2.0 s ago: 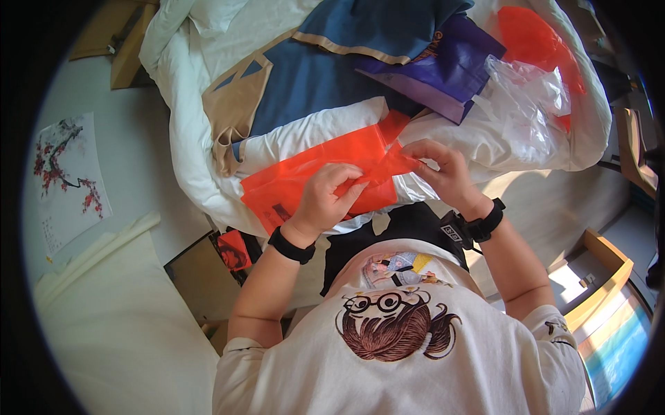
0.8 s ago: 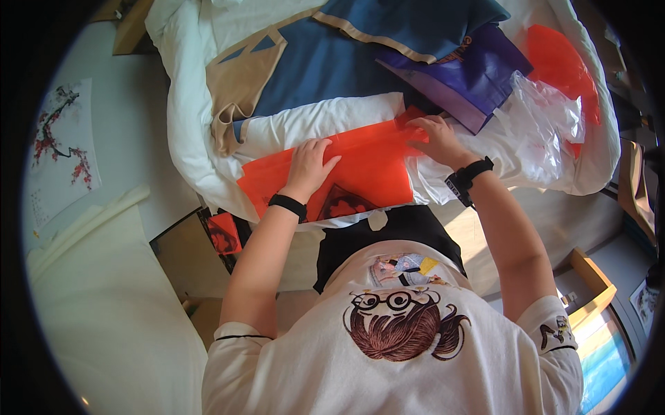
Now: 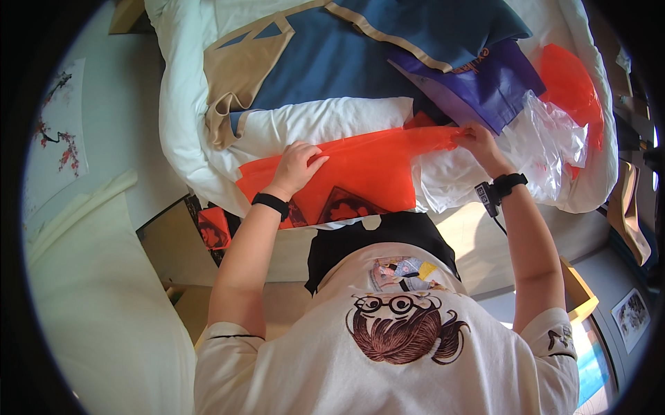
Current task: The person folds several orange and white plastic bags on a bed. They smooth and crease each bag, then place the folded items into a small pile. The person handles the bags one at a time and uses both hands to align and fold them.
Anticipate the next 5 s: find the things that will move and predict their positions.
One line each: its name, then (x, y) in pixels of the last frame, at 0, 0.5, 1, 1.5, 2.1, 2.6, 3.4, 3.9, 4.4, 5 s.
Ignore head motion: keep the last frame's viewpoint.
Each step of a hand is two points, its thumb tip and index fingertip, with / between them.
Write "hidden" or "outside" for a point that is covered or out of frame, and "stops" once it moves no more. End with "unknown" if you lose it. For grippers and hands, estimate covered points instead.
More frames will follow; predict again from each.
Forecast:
orange plastic bag with black print: (346, 176) (347, 176) (348, 185) (355, 186) (356, 190) (358, 190) (338, 185) (331, 185) (294, 164) (308, 185)
left hand: (327, 160)/(318, 155) (340, 159)/(334, 160) (403, 168)/(399, 163) (391, 167)/(380, 163) (402, 167)/(399, 160) (382, 183)/(355, 172) (320, 169)/(311, 165) (285, 178)/(273, 171) (225, 190)/(227, 184) (227, 190)/(227, 185)
right hand: (454, 139)/(454, 127) (465, 147)/(456, 139) (464, 174)/(454, 157) (486, 164)/(484, 149) (467, 167)/(460, 165) (481, 142)/(481, 154) (395, 151)/(393, 148) (382, 144)/(380, 133) (435, 145)/(420, 132) (474, 149)/(473, 139)

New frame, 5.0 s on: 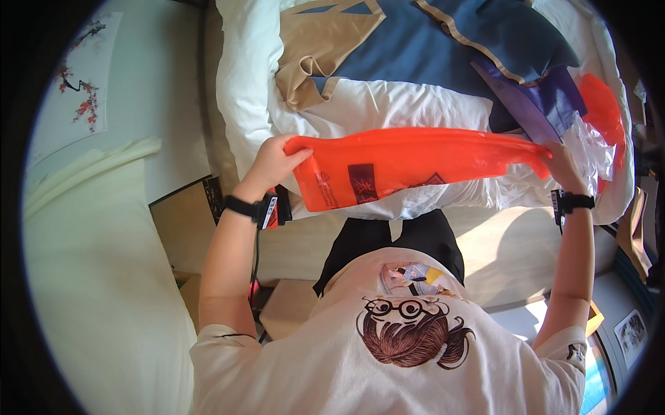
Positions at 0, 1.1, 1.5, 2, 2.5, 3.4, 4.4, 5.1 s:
orange plastic bag with black print: (405, 161) (376, 152) (376, 166) (382, 156) (394, 137) (407, 124) (426, 147) (414, 165)
left hand: (308, 152)/(307, 147) (315, 151)/(316, 145) (306, 150)/(308, 148) (296, 139)/(297, 136) (302, 133)/(300, 120) (364, 139)/(381, 118) (407, 145)/(416, 125) (410, 201)/(418, 192)
right hand: (542, 153)/(541, 144) (386, 132)/(378, 105) (440, 157)/(433, 149) (486, 168)/(483, 157) (485, 153)/(480, 144) (471, 139)/(466, 116) (478, 155)/(480, 145) (464, 205)/(458, 188)

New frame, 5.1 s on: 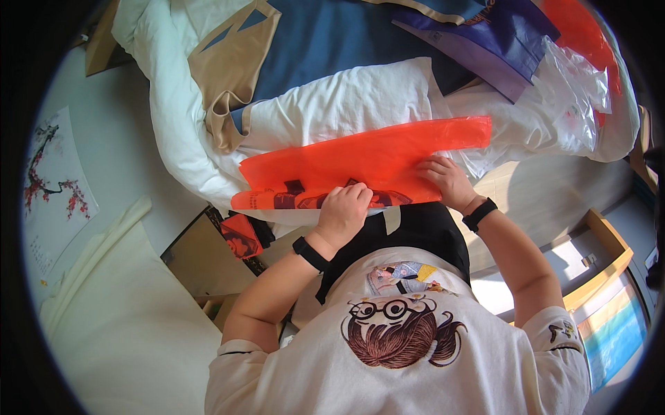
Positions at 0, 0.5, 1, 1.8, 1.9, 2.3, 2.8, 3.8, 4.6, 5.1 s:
orange plastic bag with black print: (359, 164) (361, 157) (360, 152) (341, 150) (344, 160) (351, 171) (351, 130) (349, 150) (331, 155) (331, 154)
left hand: (363, 205)/(367, 194) (340, 150)/(334, 147) (343, 136)/(337, 134) (319, 174)/(324, 167) (322, 181)/(328, 173) (317, 181)/(305, 176) (280, 159)/(278, 153) (396, 153)/(401, 136) (391, 181)/(395, 175) (388, 169)/(390, 164)
right hand: (432, 186)/(418, 172) (421, 160)/(422, 155) (420, 142)/(430, 146) (428, 127)/(423, 118) (428, 133)/(425, 124) (443, 137)/(440, 129) (447, 117)/(443, 110) (484, 157)/(483, 153) (393, 149)/(392, 158) (432, 147)/(431, 135)

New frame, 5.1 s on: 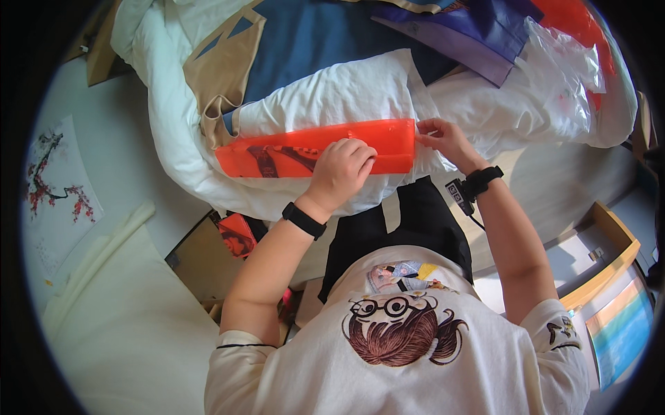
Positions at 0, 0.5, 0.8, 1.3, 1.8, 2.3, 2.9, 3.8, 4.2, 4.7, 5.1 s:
orange plastic bag with black print: (315, 149) (315, 149) (314, 150) (310, 152) (306, 156) (303, 161) (301, 163) (284, 148) (297, 167) (298, 161) (302, 162)
left hand: (370, 160)/(371, 155) (370, 150)/(370, 146) (371, 137)/(367, 134) (373, 135)/(372, 125) (364, 137)/(354, 132) (357, 145)/(349, 134) (359, 152)/(351, 149) (296, 151)/(301, 139) (330, 194)/(332, 187) (357, 197)/(352, 182) (362, 184)/(351, 174)
right hand: (418, 138)/(418, 127) (406, 141)/(412, 125) (408, 136)/(410, 122) (401, 139)/(395, 123) (398, 137)/(394, 130) (393, 143)/(384, 129) (383, 156)/(375, 140) (405, 125)/(393, 118) (393, 214)/(378, 210) (390, 207)/(382, 206) (371, 164)/(351, 164)

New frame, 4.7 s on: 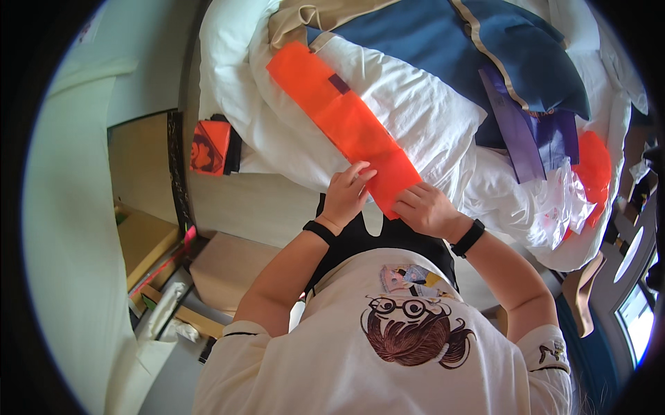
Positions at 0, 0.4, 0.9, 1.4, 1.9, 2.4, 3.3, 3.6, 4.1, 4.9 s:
orange plastic bag with black print: (345, 119) (332, 136) (306, 108) (292, 101) (295, 106) (329, 132) (406, 213) (408, 219) (457, 279) (427, 257)
left hand: (364, 186)/(373, 171) (378, 178)/(377, 164) (366, 158)/(370, 152) (360, 147)/(363, 156) (327, 119)/(331, 120) (318, 144)/(328, 137) (389, 204)/(375, 175) (378, 240)/(364, 197) (416, 254)/(410, 232) (389, 254)/(393, 231)
right hand: (403, 213)/(400, 208) (416, 170)/(402, 158) (392, 140)/(391, 134) (370, 124)/(375, 106) (352, 111)/(352, 104) (360, 120)/(348, 118) (446, 196)/(428, 166) (447, 250)/(442, 202) (505, 245)/(513, 207) (493, 175)/(492, 158)

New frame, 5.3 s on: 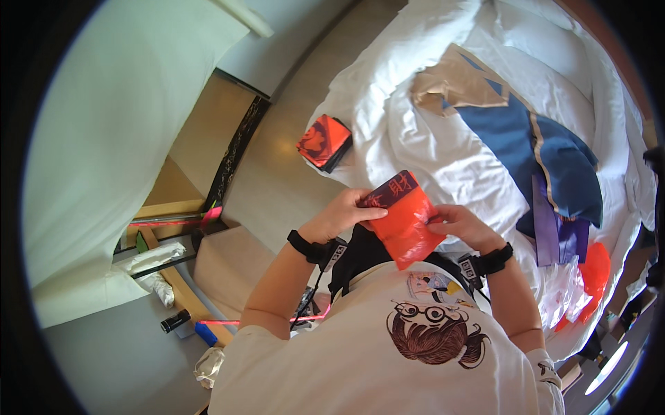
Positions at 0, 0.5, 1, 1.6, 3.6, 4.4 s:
orange plastic bag with black print: (403, 220) (320, 144) (324, 141) stops
translucent white plastic bag: (561, 293) (561, 293) (561, 293) (561, 293) (561, 284) (487, 219)
left hand: (384, 207)/(385, 202) (307, 143)/(308, 142) (321, 123)/(316, 122) (327, 125)/(324, 112) (513, 241)/(508, 233) (474, 187)/(476, 180)
right hand: (429, 226)/(421, 212) (328, 167)/(330, 169) (329, 169)/(334, 174) (328, 163)/(333, 177) (512, 251)/(507, 245) (483, 285)/(488, 270)

